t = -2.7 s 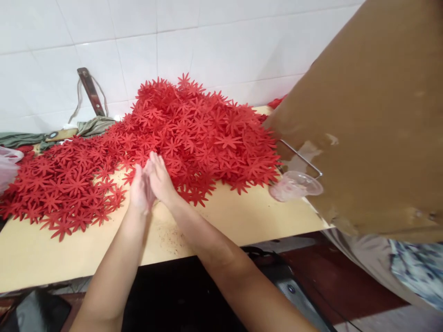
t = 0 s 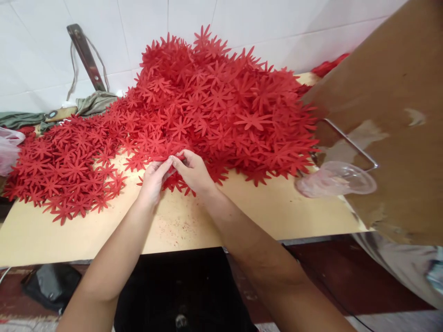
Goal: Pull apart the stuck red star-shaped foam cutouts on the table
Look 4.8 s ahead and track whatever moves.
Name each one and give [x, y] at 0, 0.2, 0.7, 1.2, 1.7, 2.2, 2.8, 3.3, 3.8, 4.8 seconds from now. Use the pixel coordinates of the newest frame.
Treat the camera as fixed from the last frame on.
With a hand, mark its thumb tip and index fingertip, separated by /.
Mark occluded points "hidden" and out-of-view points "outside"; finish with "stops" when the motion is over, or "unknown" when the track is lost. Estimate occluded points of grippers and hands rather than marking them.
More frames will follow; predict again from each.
stack of red star-shaped cutouts: [168, 157] [166, 161] [152, 156] [171, 158] [174, 158] [174, 157] [161, 155] [172, 157] [145, 157] [170, 153]
left hand: [173, 158]/[172, 160] [166, 154]/[166, 157] [158, 153]/[155, 152] [175, 160]/[170, 149] [171, 156]/[168, 158] [172, 157]/[166, 162] [157, 158]/[151, 148] [178, 160]/[172, 158] [147, 149]/[141, 156] [173, 156]/[162, 165]
right hand: [169, 156]/[177, 164] [171, 158]/[176, 163] [182, 151]/[186, 139] [172, 158]/[176, 157] [188, 147]/[193, 149] [186, 147]/[191, 150] [189, 148]/[197, 145] [172, 156]/[179, 162] [175, 159]/[181, 159] [174, 156]/[173, 151]

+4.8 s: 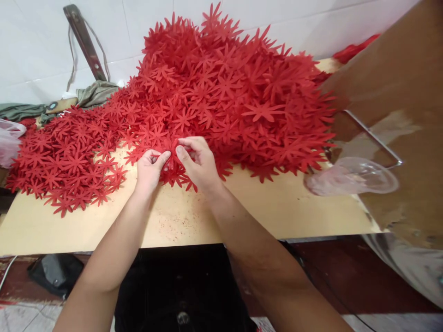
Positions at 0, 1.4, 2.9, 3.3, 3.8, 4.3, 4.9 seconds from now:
left hand: [174, 149]/[162, 159] [161, 154]/[157, 143] [166, 148]/[160, 155] [177, 151]/[171, 163] [173, 153]/[169, 155] [168, 151]/[164, 142] [166, 152]/[163, 150]
right hand: [175, 149]/[174, 144] [182, 149]/[191, 139] [182, 146]/[187, 154] [172, 156]/[177, 156] [192, 139]/[199, 144] [178, 149]/[188, 162] [185, 145]/[191, 142]

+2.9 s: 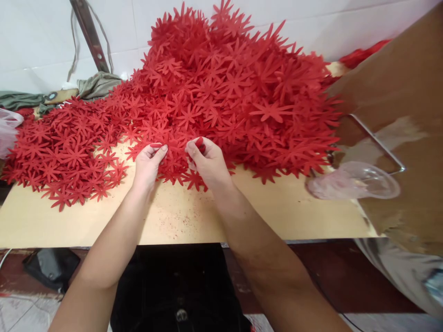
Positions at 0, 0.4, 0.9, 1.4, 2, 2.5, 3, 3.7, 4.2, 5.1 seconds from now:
left hand: [170, 144]/[162, 151] [181, 147]/[174, 159] [177, 149]/[172, 151] [172, 147]/[167, 138] [170, 148]/[166, 146] [168, 147]/[164, 153] [185, 151]/[178, 152] [171, 149]/[169, 152] [170, 151]/[174, 140] [165, 148]/[162, 137]
right hand: [187, 142]/[191, 151] [177, 152]/[181, 153] [197, 136]/[204, 141] [183, 145]/[191, 159] [190, 141]/[195, 139] [181, 146]/[178, 142] [182, 148]/[189, 147] [190, 138]/[191, 144] [183, 145]/[188, 148] [182, 147]/[186, 147]

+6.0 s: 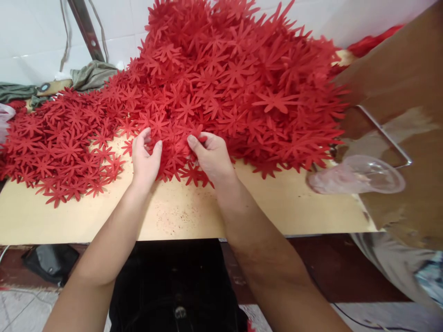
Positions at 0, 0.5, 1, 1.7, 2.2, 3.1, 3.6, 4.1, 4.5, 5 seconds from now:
stack of red star-shaped cutouts: [165, 144] [181, 139] [167, 148] [175, 142] [168, 144] [178, 145] [173, 144] [174, 143] [164, 143] [174, 144]
left hand: [162, 139]/[153, 131] [183, 148]/[177, 137] [163, 144]/[162, 153] [171, 143]/[169, 141] [167, 138]/[160, 144] [181, 147]/[175, 151] [167, 136]/[157, 155] [176, 141]/[168, 151] [165, 139]/[159, 137] [174, 146]/[172, 134]
right hand: [183, 134]/[191, 146] [192, 131]/[188, 155] [181, 139]/[183, 148] [177, 143]/[183, 151] [171, 147]/[178, 153] [185, 137]/[188, 136] [192, 129]/[190, 140] [174, 149]/[175, 147] [192, 129]/[195, 139] [180, 144]/[185, 149]

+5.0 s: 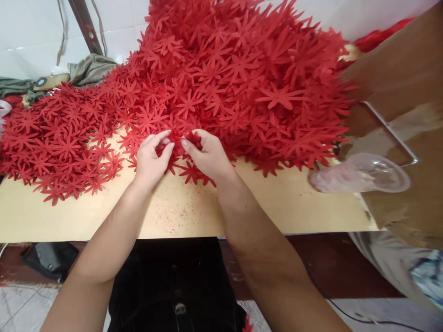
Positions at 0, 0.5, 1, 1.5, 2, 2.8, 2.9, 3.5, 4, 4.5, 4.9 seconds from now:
stack of red star-shaped cutouts: [174, 141] [177, 139] [165, 138] [172, 138] [167, 152] [165, 142] [155, 136] [178, 140] [161, 140] [176, 140] [175, 140]
left hand: [175, 143]/[173, 131] [174, 139]/[173, 131] [163, 137]/[154, 134] [174, 139]/[164, 139] [173, 138]/[166, 134] [159, 131]/[151, 127] [149, 130]/[143, 123] [180, 144]/[180, 134] [149, 131]/[148, 133] [170, 139]/[172, 135] [181, 143]/[180, 136]
right hand: [180, 141]/[185, 147] [180, 138]/[187, 145] [190, 130]/[193, 128] [172, 144]/[177, 141] [169, 146]/[177, 146] [169, 150]/[180, 152] [182, 135]/[193, 139] [183, 128]/[190, 153] [174, 147]/[177, 139] [175, 139]/[177, 146] [173, 139]/[191, 154]

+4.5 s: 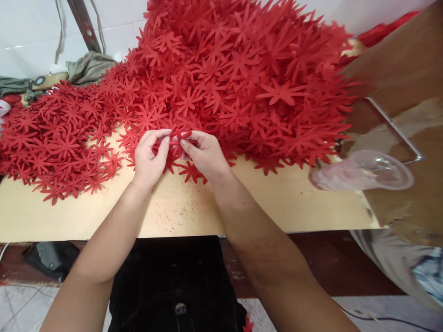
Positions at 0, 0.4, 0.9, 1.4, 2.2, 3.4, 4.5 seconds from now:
stack of red star-shaped cutouts: [174, 138] [174, 139] [168, 137] [169, 137] [163, 137] [154, 135] [158, 133]
left hand: [169, 137]/[171, 133] [180, 141]/[179, 135] [162, 132]/[162, 133] [165, 133]/[161, 140] [158, 129]/[153, 134] [141, 126]/[140, 134] [146, 127]/[144, 134]
right hand: [174, 137]/[176, 144] [171, 137]/[190, 153] [173, 135]/[179, 145] [180, 131]/[182, 136] [200, 118]/[196, 126] [175, 144]/[177, 139] [180, 135]/[186, 140]

